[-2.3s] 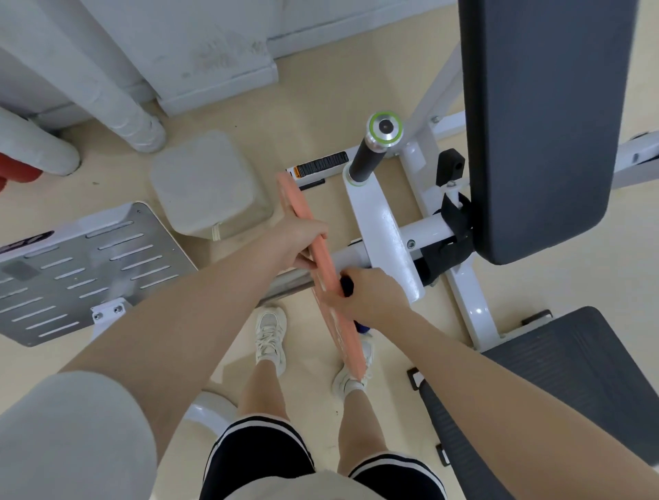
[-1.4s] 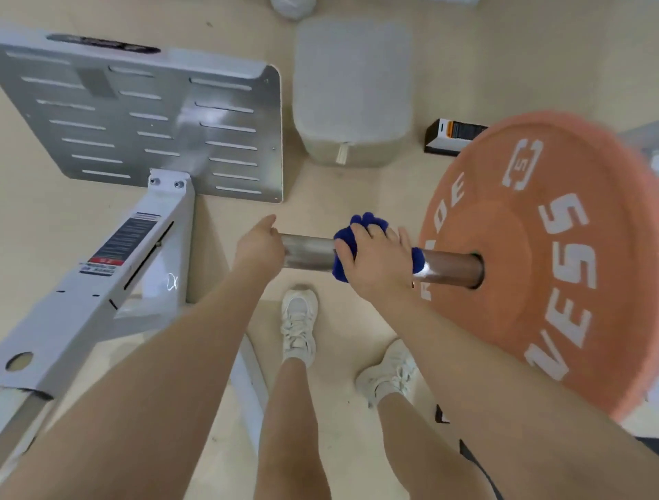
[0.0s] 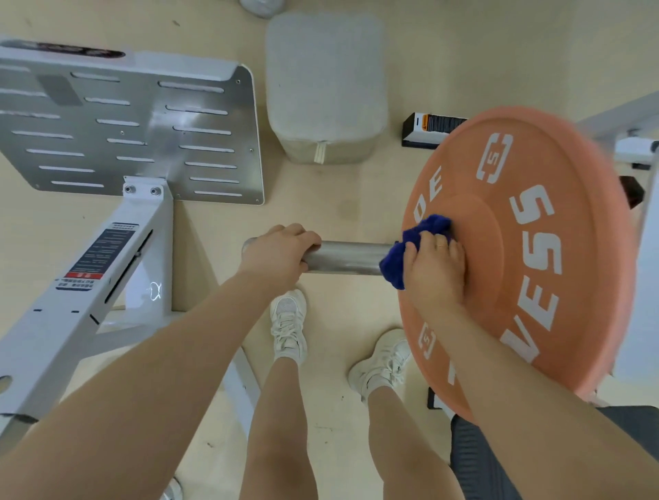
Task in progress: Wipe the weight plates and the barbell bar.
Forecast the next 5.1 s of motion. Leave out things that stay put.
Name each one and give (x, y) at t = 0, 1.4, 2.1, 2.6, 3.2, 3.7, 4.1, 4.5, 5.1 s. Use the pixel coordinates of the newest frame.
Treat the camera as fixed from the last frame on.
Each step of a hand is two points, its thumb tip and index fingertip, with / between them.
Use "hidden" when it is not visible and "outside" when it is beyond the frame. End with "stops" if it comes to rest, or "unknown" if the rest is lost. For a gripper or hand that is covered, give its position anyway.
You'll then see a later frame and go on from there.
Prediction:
blue cleaning cloth: (414, 247) (278, 301) (327, 291) (421, 236) (414, 239) (418, 333) (634, 464) (561, 344) (581, 328)
left hand: (303, 256)/(317, 239) (252, 261)/(260, 232) (286, 271)/(298, 243) (299, 264)/(298, 239) (302, 265)/(298, 244) (382, 309)/(387, 274) (611, 428)/(601, 367) (510, 342)/(503, 310) (530, 325)/(544, 304)
right hand: (413, 237)/(423, 246) (292, 287)/(291, 272) (348, 277)/(347, 271) (391, 245)/(396, 224) (390, 267)/(390, 235) (447, 327)/(438, 283) outside (577, 351)/(595, 318) (553, 331)/(605, 324)

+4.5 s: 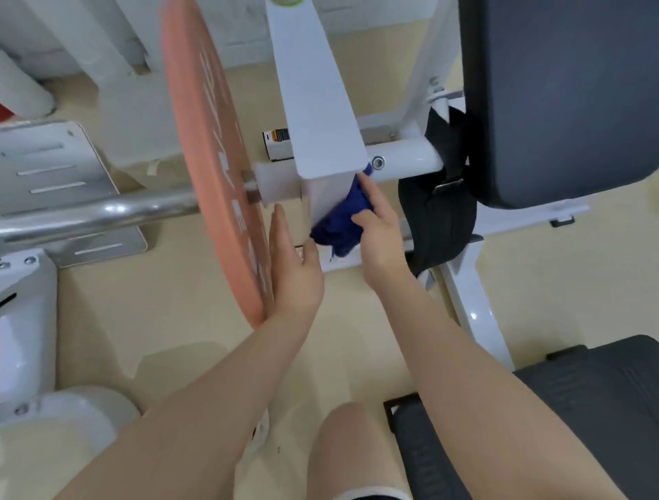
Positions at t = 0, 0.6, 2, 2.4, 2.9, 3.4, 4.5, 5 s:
blue cleaning cloth: (343, 219) (352, 193) (333, 222) (336, 187) (337, 210) (335, 213) (349, 204) (381, 173)
left hand: (304, 242)/(275, 207) (312, 214)/(308, 185) (281, 209)/(319, 227) (272, 242)/(257, 215) (277, 249)/(280, 224) (305, 223)/(300, 192) (315, 222)/(299, 192) (319, 227)/(299, 193)
right hand: (360, 219)/(356, 176) (345, 217)/(352, 170) (334, 222)/(307, 210) (319, 222)/(308, 205) (332, 239)/(319, 224) (329, 226)/(296, 241) (350, 189)/(342, 172) (386, 196)/(395, 159)

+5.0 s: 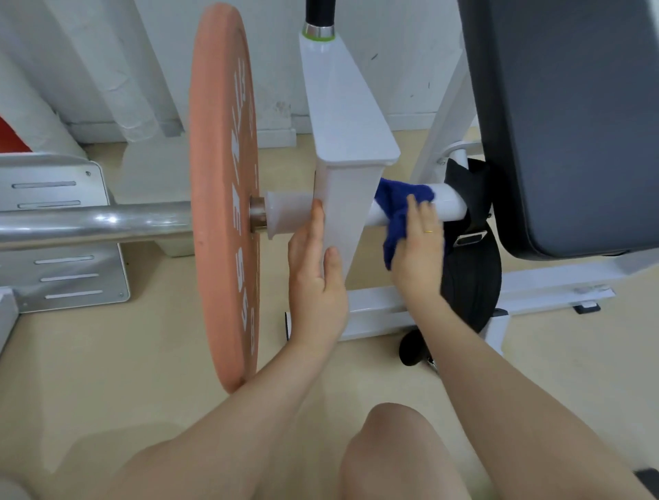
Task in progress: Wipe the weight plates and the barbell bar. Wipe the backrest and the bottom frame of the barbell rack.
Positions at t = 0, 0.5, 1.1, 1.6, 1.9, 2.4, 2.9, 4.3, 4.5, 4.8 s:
blue cleaning cloth: (398, 211) (362, 261) (358, 272) (340, 305) (354, 250) (354, 278) (341, 303) (407, 368) (404, 351) (458, 341)
black padded belt: (472, 268) (472, 268) (472, 268) (472, 268) (472, 268) (472, 268) (472, 268) (472, 268) (472, 268) (518, 270)
left hand: (331, 248)/(313, 201) (332, 256)/(316, 212) (331, 258)/(317, 210) (314, 276)/(313, 239) (306, 269)/(322, 249) (310, 280)/(331, 268) (311, 287)/(338, 280) unknown
right hand: (404, 235)/(414, 199) (360, 248)/(346, 244) (362, 255)/(346, 244) (346, 291)/(338, 260) (319, 260)/(362, 216) (321, 275)/(343, 244) (324, 306)/(334, 272) (433, 339)/(417, 331) (440, 329)/(414, 331) unknown

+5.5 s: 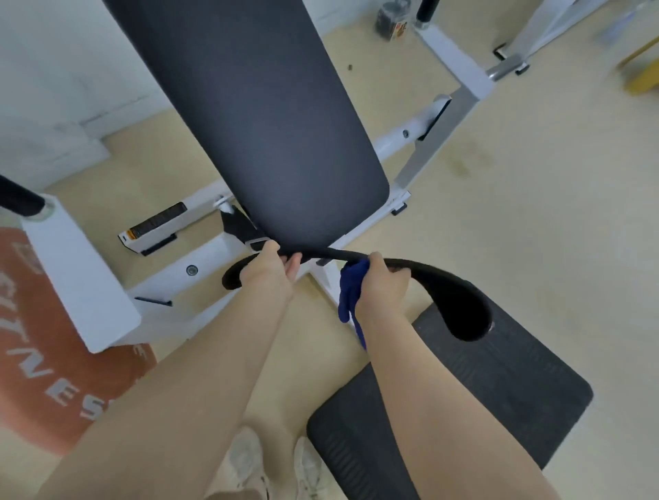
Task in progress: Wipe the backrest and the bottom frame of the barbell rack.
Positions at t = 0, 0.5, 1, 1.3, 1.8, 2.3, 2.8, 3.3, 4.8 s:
blue cleaning cloth: (352, 294) (306, 131) (306, 161) (317, 213) (283, 321) (242, 304) (241, 304) (269, 282) (285, 273)
black padded belt: (360, 260) (330, 120) (314, 147) (290, 144) (290, 144) hidden hidden hidden hidden
left hand: (280, 242)/(286, 251) (220, 159)/(240, 157) (240, 129)/(237, 128) (252, 167)/(260, 160) (254, 310)/(253, 294) (206, 331)/(199, 326) unknown
right hand: (376, 256)/(382, 260) (301, 61)/(323, 65) (302, 121)/(308, 113) (316, 168)/(315, 187) (285, 311)/(280, 305) (237, 318)/(221, 301) (228, 329)/(217, 305) (257, 298)/(245, 277) (283, 277)/(271, 255)

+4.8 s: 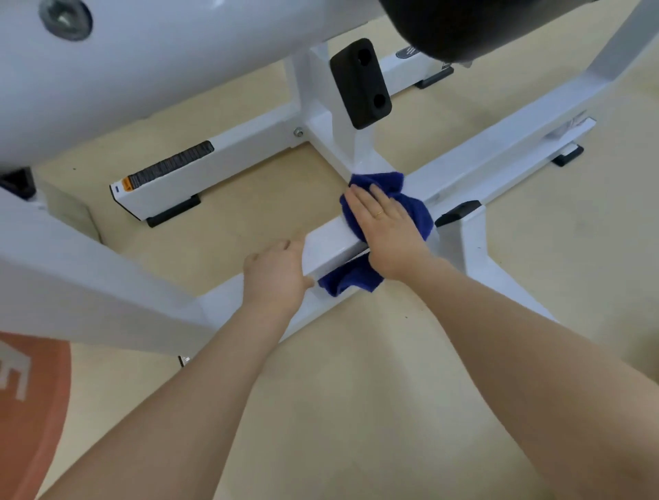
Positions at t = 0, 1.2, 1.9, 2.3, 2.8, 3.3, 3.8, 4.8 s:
blue cleaning cloth: (377, 227) (264, 295) (253, 382) (280, 345) (296, 324) (331, 302) (387, 278) (364, 270)
left hand: (313, 268)/(297, 221) (176, 347)/(154, 314) (176, 343)/(148, 309) (196, 352)/(164, 308) (211, 363)/(185, 316) (288, 364)/(277, 320) (283, 322)/(297, 283) (295, 318)/(296, 282)
right hand: (371, 237)/(348, 185) (226, 319)/(197, 274) (281, 338)/(281, 334) (262, 377)/(262, 336) (263, 362)/(263, 307) (310, 317)/(306, 274) (376, 272)/(369, 233) (352, 286)/(340, 247)

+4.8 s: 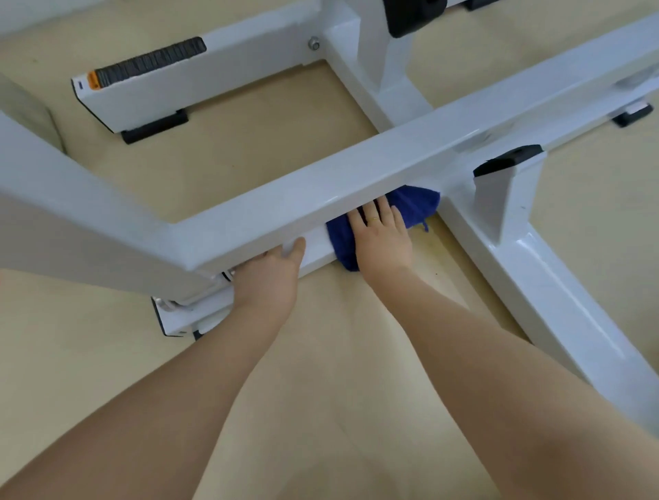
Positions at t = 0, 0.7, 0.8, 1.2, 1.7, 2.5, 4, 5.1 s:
blue cleaning cloth: (379, 221) (278, 283) (261, 297) (233, 326) (305, 259) (375, 230) (485, 236) (454, 263)
left hand: (292, 266)/(298, 225) (165, 352)/(163, 315) (165, 360)/(159, 308) (160, 371)/(153, 309) (247, 340)/(253, 284) (282, 324)/(290, 268) (382, 221)/(411, 142) (382, 222)/(408, 144)
right hand: (363, 238)/(355, 189) (253, 305)/(263, 262) (216, 316)/(248, 275) (209, 327)/(216, 326) (299, 282)/(282, 239) (340, 258)/(347, 208) (491, 217)/(492, 195) (455, 252)/(442, 225)

